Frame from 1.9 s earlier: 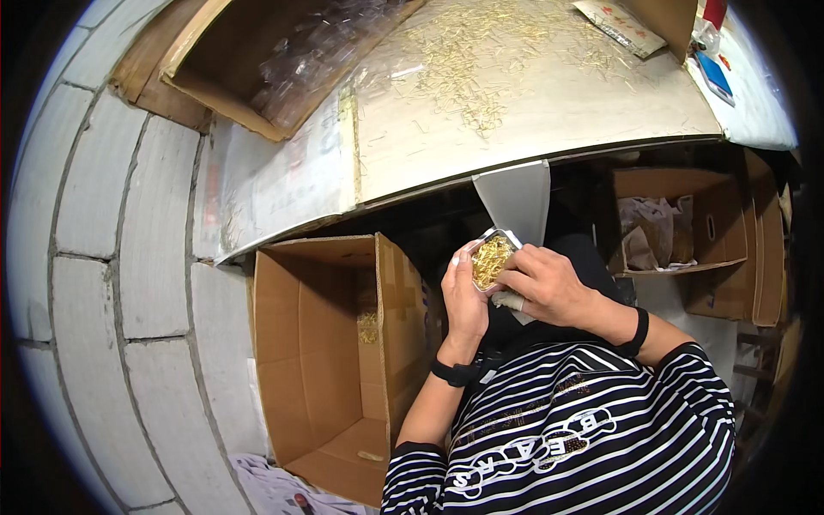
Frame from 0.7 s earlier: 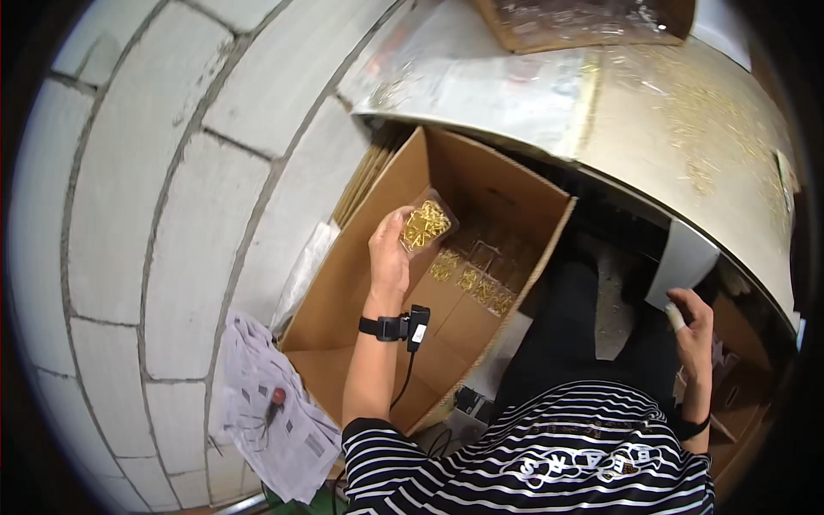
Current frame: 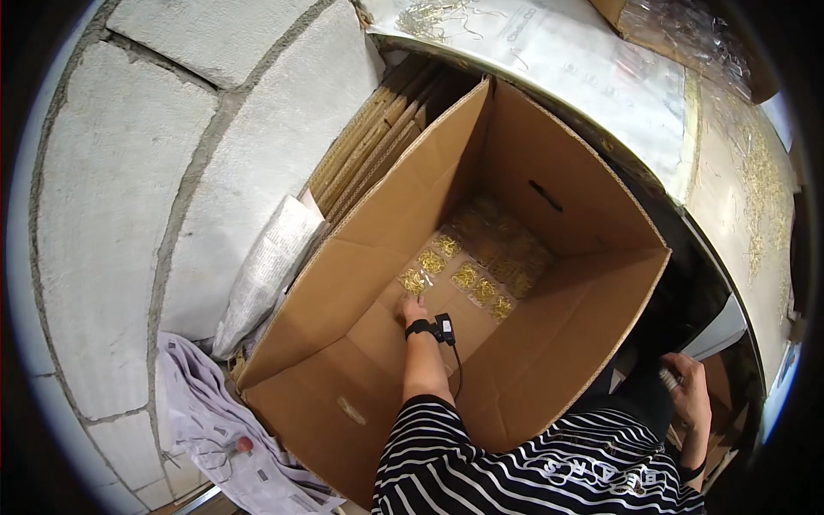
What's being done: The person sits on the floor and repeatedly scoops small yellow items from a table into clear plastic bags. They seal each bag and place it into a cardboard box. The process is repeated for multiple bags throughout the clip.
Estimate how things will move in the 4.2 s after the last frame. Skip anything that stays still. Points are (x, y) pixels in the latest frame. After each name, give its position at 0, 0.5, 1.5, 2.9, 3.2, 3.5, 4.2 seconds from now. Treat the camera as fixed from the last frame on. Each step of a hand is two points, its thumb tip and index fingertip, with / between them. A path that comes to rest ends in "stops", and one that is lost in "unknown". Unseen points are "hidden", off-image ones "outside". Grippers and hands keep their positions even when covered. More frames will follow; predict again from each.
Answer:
small clear plastic box: hidden hidden (662, 83) (653, 357) (632, 350) (638, 354) (638, 359)
loose gold paper clips: (762, 193) (762, 193) (779, 221) (794, 226) stops
left hand: (413, 289)/(410, 286) (394, 272)/(398, 273) (652, 80)/(649, 79) (663, 332)/(663, 342) (639, 319)/(642, 326) (648, 326)/(650, 332) (650, 330)/(648, 343)
right hand: (670, 381)/(667, 360) (681, 361)/(686, 344) (728, 300)/(736, 279) (749, 334)/(757, 317) (757, 286)/(765, 268) (729, 283)/(742, 261) (702, 391)/(708, 375)

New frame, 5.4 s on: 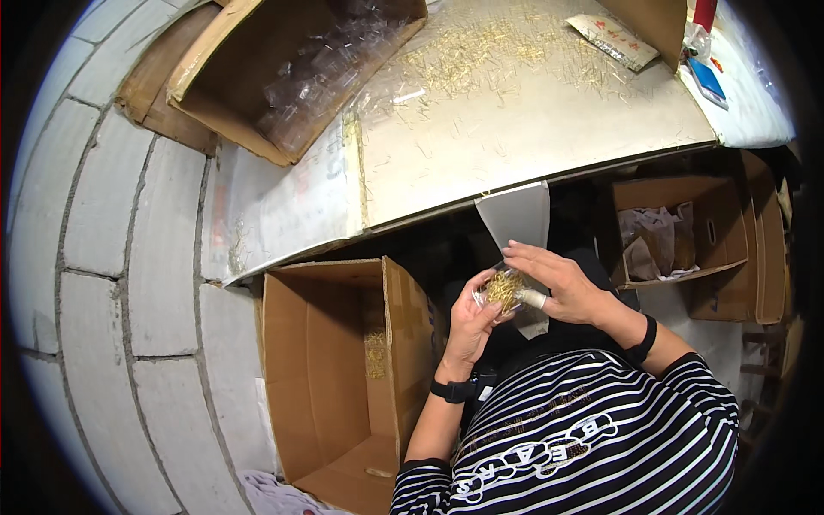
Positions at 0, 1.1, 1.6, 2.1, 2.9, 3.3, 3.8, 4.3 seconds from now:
small clear plastic box: (501, 291) (524, 306) (511, 286) (513, 288) (515, 299) (508, 292) (510, 298) (514, 298)
left hand: (501, 305)/(493, 272) (504, 280)/(525, 286) (512, 317)/(501, 265) (513, 302)/(505, 272) (497, 286)/(503, 280) (489, 282)/(497, 275) (496, 284)/(503, 278) (514, 295)/(513, 281)
right hand: (523, 296)/(510, 260) (578, 266)/(569, 252) (543, 303)/(537, 260) (538, 295)/(532, 258) (529, 288)/(533, 294) (540, 289)/(541, 274) (542, 309)/(535, 300) (539, 304)/(535, 295)

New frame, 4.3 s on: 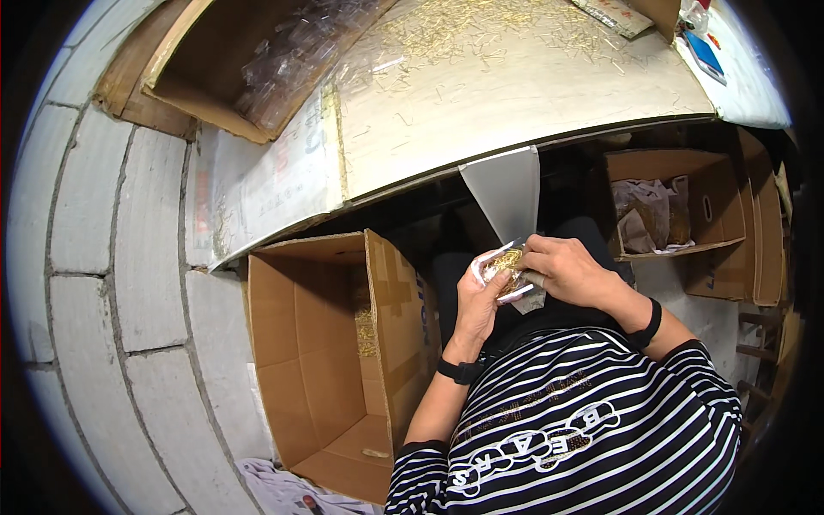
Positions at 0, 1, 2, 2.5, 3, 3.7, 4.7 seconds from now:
small clear plastic box: (505, 270) (496, 263) (487, 271) (448, 270) (465, 283) (518, 260) (512, 277)
left hand: (504, 267)/(503, 252) (473, 255)/(488, 245) (458, 257)/(478, 244) (416, 264)/(441, 252) (439, 272)/(461, 269) (494, 237)/(511, 237) (487, 254)/(506, 252)
right hand: (531, 276)/(527, 266) (504, 302)/(502, 287) (505, 297)/(489, 263) (521, 197)/(501, 176) (388, 158)/(372, 147) (502, 145)/(481, 122) (526, 260)/(511, 233)

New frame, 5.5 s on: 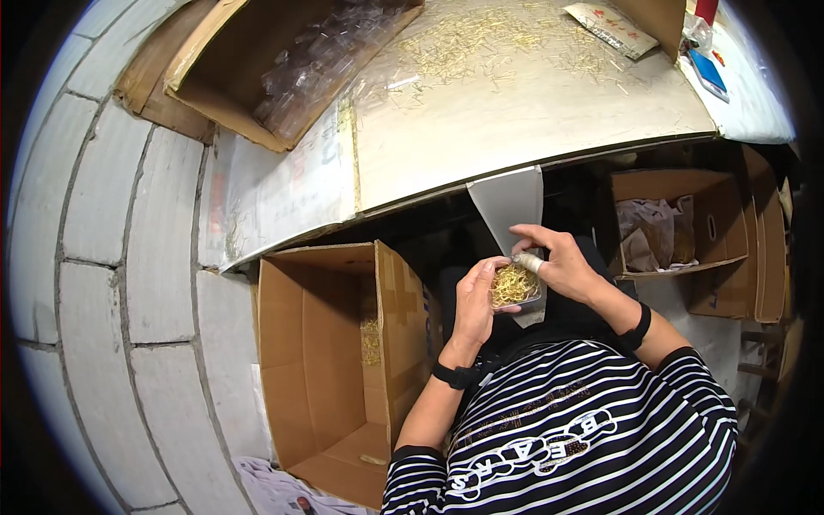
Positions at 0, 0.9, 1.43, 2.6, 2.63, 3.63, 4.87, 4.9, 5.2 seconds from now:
small clear plastic box: (515, 285) (467, 268) (338, 351) (372, 372) stops
small clear plastic box: hidden hidden hidden (350, 92) (350, 92) (367, 81) (489, 283) (498, 284) (526, 274)
loose gold paper clips: (474, 39) (474, 39) (474, 39) (474, 39) (474, 39) (481, 38) (500, 121) (500, 131) (490, 26)
left hand: (486, 262)/(508, 261) (422, 252)/(451, 249) (318, 362)/(323, 356) (320, 363)/(327, 358) (310, 354)/(317, 349) (353, 105)/(354, 107) (461, 270)/(476, 271) (475, 270)/(490, 273) (510, 249)/(528, 249)
right hand: (523, 260)/(514, 232) (503, 257)/(473, 225) (523, 218)/(503, 190) (487, 193)/(472, 176) (489, 170)/(475, 152) (496, 49)/(495, 34) (490, 110)/(487, 89) (478, 115)/(474, 93) (488, 174)/(481, 146)

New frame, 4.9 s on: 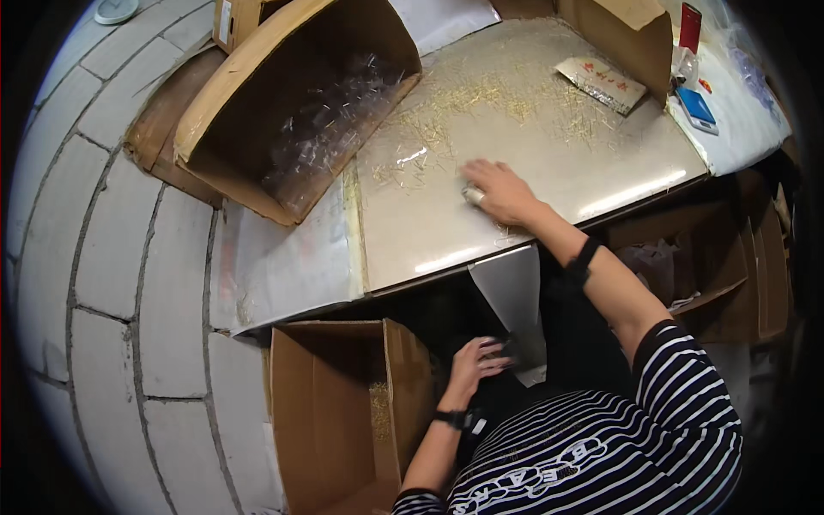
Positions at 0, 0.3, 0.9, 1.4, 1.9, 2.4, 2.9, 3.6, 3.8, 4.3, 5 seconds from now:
small clear plastic box: (500, 353) (526, 340) (526, 341) (512, 345) (513, 342) (526, 338) (524, 350) (506, 352) (514, 357) (498, 354) (527, 336)
loose gold paper clips: (496, 212) (483, 107) (483, 107) (459, 113) (477, 208) (496, 241) (484, 96) stops
left hand: (478, 338)/(492, 339) (510, 315)/(528, 313) (504, 319)/(521, 320) (510, 334)/(516, 329) (503, 328)/(512, 325) (507, 317)/(522, 317) (504, 326)/(523, 330) (486, 328)/(501, 324) (494, 332)/(508, 330) (478, 336)/(494, 333) (508, 313)/(521, 309)
right hand: (475, 192)/(470, 169) (487, 251)/(479, 224) (542, 317)/(526, 306) (456, 153)/(455, 139) (504, 242)/(490, 219) (521, 295)/(509, 263) (567, 332)/(554, 317) (529, 365)/(510, 345) (521, 340)/(512, 314) (488, 324)/(480, 308) (527, 312)/(509, 296)

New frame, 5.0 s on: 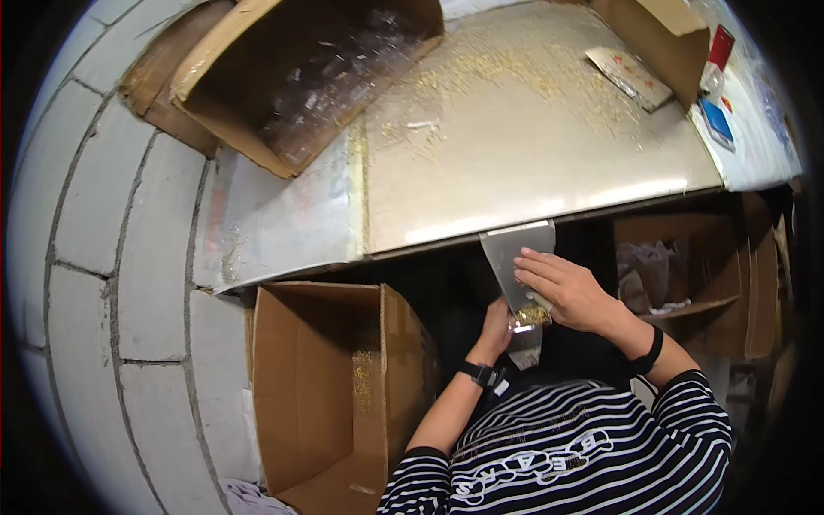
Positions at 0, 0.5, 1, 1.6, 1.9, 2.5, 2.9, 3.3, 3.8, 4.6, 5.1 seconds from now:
small clear plastic box: (529, 317) (516, 342) (512, 331) (510, 322) (512, 324) (506, 324) (340, 353) (353, 398) (441, 385) hidden hidden
loose gold paper clips: (509, 70) (509, 70) (509, 70) (509, 70) (509, 70) (509, 70) (509, 70) (509, 70) (509, 70) (486, 64) (519, 113)
left hand: (509, 291)/(523, 288) (496, 317)/(515, 324) (492, 310)/(507, 303) (489, 316)/(501, 305) (506, 350)/(503, 305) (477, 319)/(496, 306) (300, 348)/(325, 338) (341, 404)/(344, 399) (430, 391)/(431, 386) (330, 214)/(332, 216) (366, 154)/(366, 160)
right hand: (537, 291)/(522, 272) (548, 331)/(539, 310) (525, 349)/(516, 315) (547, 313)/(542, 285) (542, 319)/(532, 300) (528, 325)/(523, 298) (517, 309)/(503, 278) (543, 291)/(529, 264) (536, 330)/(516, 309) (487, 64)/(493, 50) (526, 150)/(511, 119)

